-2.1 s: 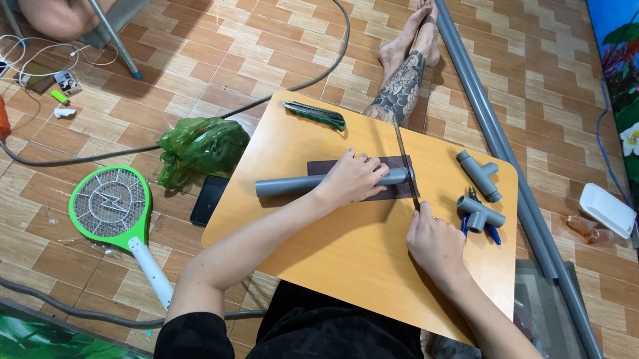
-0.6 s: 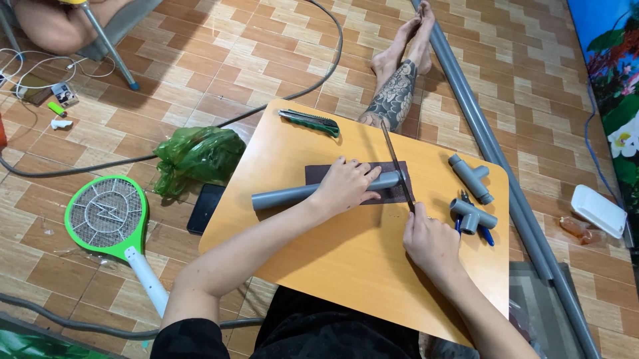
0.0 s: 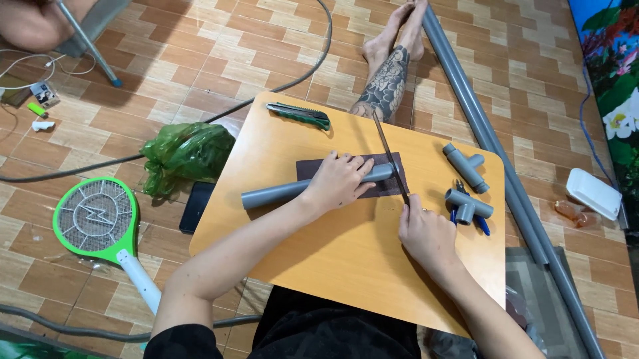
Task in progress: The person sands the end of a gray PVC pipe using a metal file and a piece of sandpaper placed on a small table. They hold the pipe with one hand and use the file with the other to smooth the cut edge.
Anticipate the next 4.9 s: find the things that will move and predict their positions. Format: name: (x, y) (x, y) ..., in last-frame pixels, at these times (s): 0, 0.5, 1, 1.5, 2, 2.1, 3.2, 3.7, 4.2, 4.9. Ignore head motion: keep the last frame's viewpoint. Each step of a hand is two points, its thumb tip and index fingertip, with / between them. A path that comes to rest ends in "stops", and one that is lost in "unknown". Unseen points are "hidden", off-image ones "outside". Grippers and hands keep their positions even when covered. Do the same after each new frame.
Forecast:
thin metal file: (391, 160) (392, 159) (391, 160) (391, 162) (389, 160) (390, 160) (390, 157) (390, 158) (386, 159) (391, 177)
left hand: (371, 184)/(372, 160) (371, 183)/(371, 160) (371, 182)/(370, 160) (371, 184)/(368, 162) (369, 185)/(366, 164) (369, 185)/(366, 164) (371, 181)/(364, 160) (373, 185)/(366, 160) (371, 182)/(360, 167) (366, 181)/(357, 164)
right hand: (408, 207)/(412, 211) (408, 208)/(413, 211) (407, 208)/(412, 212) (394, 214)/(411, 219) (405, 209)/(412, 218) (406, 210)/(413, 218) (407, 205)/(418, 214) (407, 204)/(418, 215) (401, 203)/(415, 220) (405, 227)/(419, 239)

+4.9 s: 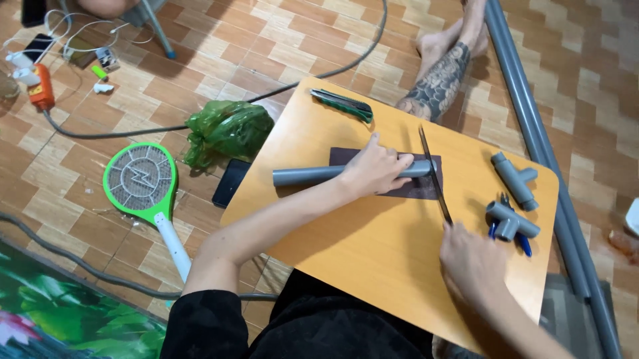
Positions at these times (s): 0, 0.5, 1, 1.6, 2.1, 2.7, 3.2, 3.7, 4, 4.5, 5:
thin metal file: (435, 177) (430, 155) (427, 150) (434, 178) (438, 185) (424, 150) (422, 142) (428, 161) (421, 139) (425, 150) (430, 171)
right hand: (444, 230)/(456, 244) (436, 201)/(448, 218) (437, 198)/(451, 215) (448, 233)/(463, 248) (454, 243)/(469, 253) (436, 198)/(448, 211) (435, 190)/(447, 203) (440, 209)/(453, 224) (432, 187)/(445, 201) (437, 199)/(451, 211) (445, 226)/(458, 237)

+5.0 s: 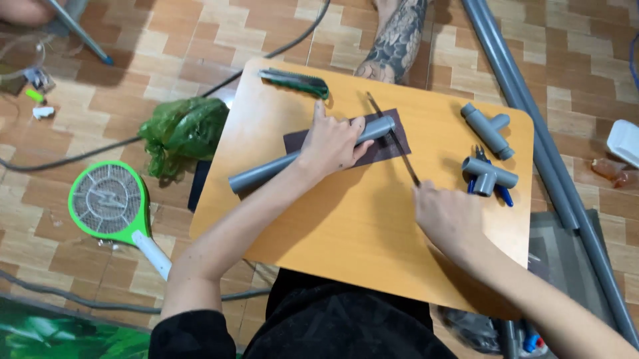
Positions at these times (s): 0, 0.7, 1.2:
thin metal file: (393, 140) (373, 112) (383, 117)
right hand: (416, 193)/(432, 201) (394, 158)/(412, 168) (397, 167)/(413, 175)

